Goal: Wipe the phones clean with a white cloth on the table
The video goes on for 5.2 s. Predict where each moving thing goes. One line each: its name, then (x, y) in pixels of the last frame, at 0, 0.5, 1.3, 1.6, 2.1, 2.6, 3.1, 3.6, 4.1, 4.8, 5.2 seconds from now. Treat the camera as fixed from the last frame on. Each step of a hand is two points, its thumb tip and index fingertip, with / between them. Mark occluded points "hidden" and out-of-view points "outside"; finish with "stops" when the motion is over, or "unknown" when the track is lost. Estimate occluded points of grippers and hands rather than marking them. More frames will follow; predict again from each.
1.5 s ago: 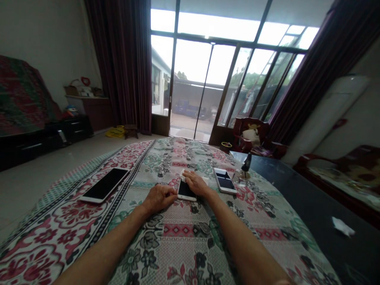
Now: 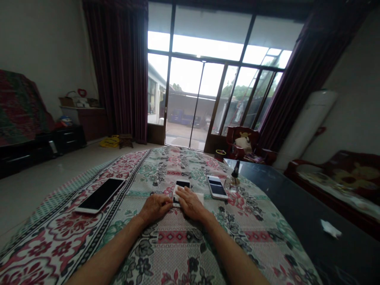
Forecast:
white cloth: (188, 196) (188, 203) (188, 190) (187, 186) (187, 182) (188, 186) (188, 195) (187, 199) (187, 200) (184, 198) (188, 183)
left hand: (171, 204)/(172, 207) (171, 204)/(172, 207) (171, 204)/(170, 208) (171, 204)/(170, 208) (171, 204)/(171, 207) (172, 204)/(171, 207) (171, 204)/(170, 208) (171, 204)/(170, 203) (171, 204)/(171, 200) (171, 205)/(172, 201) (172, 205)/(173, 198)
right hand: (180, 199)/(174, 193) (180, 211)/(173, 202) (180, 193)/(175, 188) (180, 187)/(176, 183) (180, 182)/(176, 179) (180, 188)/(176, 183) (180, 201)/(175, 193) (180, 206)/(174, 197) (182, 205)/(173, 207) (191, 199)/(181, 197) (193, 185)/(186, 181)

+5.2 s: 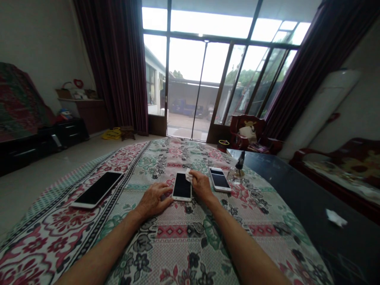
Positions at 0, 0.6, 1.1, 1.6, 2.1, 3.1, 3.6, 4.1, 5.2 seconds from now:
white cloth: (189, 176) (184, 185) (186, 198) (191, 192) (183, 196) (186, 198) (186, 191) (189, 180) (189, 190)
right hand: (194, 178)/(186, 173) (190, 188)/(181, 187) (193, 198)/(186, 202) (199, 191)/(193, 194) (183, 201)/(174, 202) (187, 197)/(179, 199) (187, 195)/(184, 195) (191, 178)/(190, 180) (190, 187)/(190, 189)

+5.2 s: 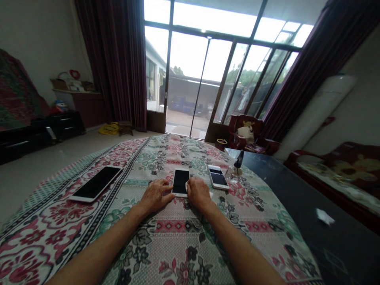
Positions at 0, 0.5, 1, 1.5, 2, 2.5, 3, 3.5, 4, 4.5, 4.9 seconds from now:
white cloth: (188, 187) (195, 197) (196, 198) (193, 195) (188, 180) (189, 170) (185, 168) (193, 170) (193, 169) (193, 177) (190, 181)
left hand: (173, 195)/(175, 189) (172, 194)/(175, 189) (172, 194)/(175, 189) (172, 194)/(175, 189) (173, 194)/(175, 189) (173, 194)/(176, 190) (173, 194)/(175, 190) (172, 194)/(175, 189) (172, 194)/(175, 189) (172, 193)/(174, 190) (170, 193)/(169, 184)
right hand: (189, 184)/(189, 185) (189, 190)/(189, 192) (189, 192)/(189, 194) (189, 191)/(189, 194) (189, 179)/(188, 182) (188, 168)/(187, 171) (182, 168)/(179, 169) (177, 172)/(172, 172) (177, 172)/(172, 174) (176, 181)/(170, 183) (177, 189)/(169, 190)

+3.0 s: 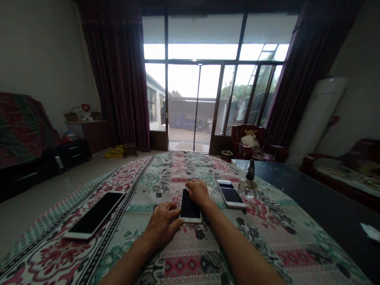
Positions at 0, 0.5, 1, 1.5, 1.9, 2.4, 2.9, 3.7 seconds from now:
white cloth: (192, 186) (201, 188) (201, 187) (202, 196) (200, 201) (199, 203) (201, 203) (199, 206)
left hand: (181, 220)/(184, 214) (181, 220)/(184, 214) (181, 219)/(184, 213) (181, 219)/(183, 214) (178, 219)/(176, 207) (168, 209)/(178, 204) (174, 204)/(184, 204) (181, 204)/(184, 206)
right hand: (189, 186)/(186, 189) (184, 192)/(178, 193) (184, 192)/(179, 195) (184, 203)/(178, 206) (186, 213)/(176, 215) (189, 218)/(177, 223) (186, 222)/(178, 225) (184, 228)/(179, 232)

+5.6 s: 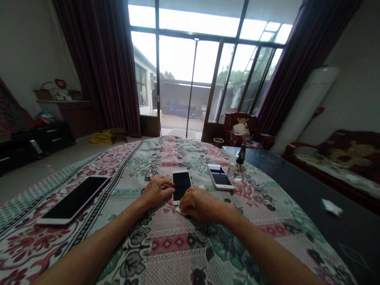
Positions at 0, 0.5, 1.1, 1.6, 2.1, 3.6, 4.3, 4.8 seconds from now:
right hand: (187, 209)/(187, 218) (180, 209)/(179, 215) (195, 204)/(193, 210) (179, 208)/(176, 214) (188, 206)/(185, 212) (197, 203)/(194, 210) (180, 207)/(177, 213) (189, 205)/(185, 212)

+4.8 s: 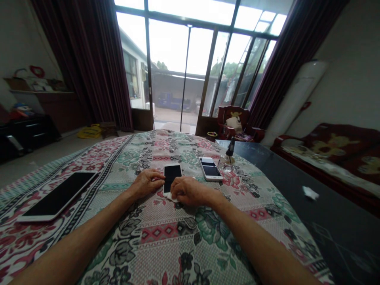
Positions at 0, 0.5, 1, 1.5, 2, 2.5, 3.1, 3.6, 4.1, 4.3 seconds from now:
white cloth: (176, 194) (179, 195) (181, 186) (180, 195) (175, 195) (185, 184) (194, 188) (179, 186) (173, 194) (181, 195)
right hand: (179, 196)/(175, 203) (185, 194)/(181, 201) (167, 199)/(164, 204) (187, 195)/(182, 201) (178, 197)/(175, 203) (174, 199)/(170, 204) (195, 188)/(192, 193) (167, 200)/(163, 203) (180, 198)/(175, 203) (188, 196)/(183, 201)

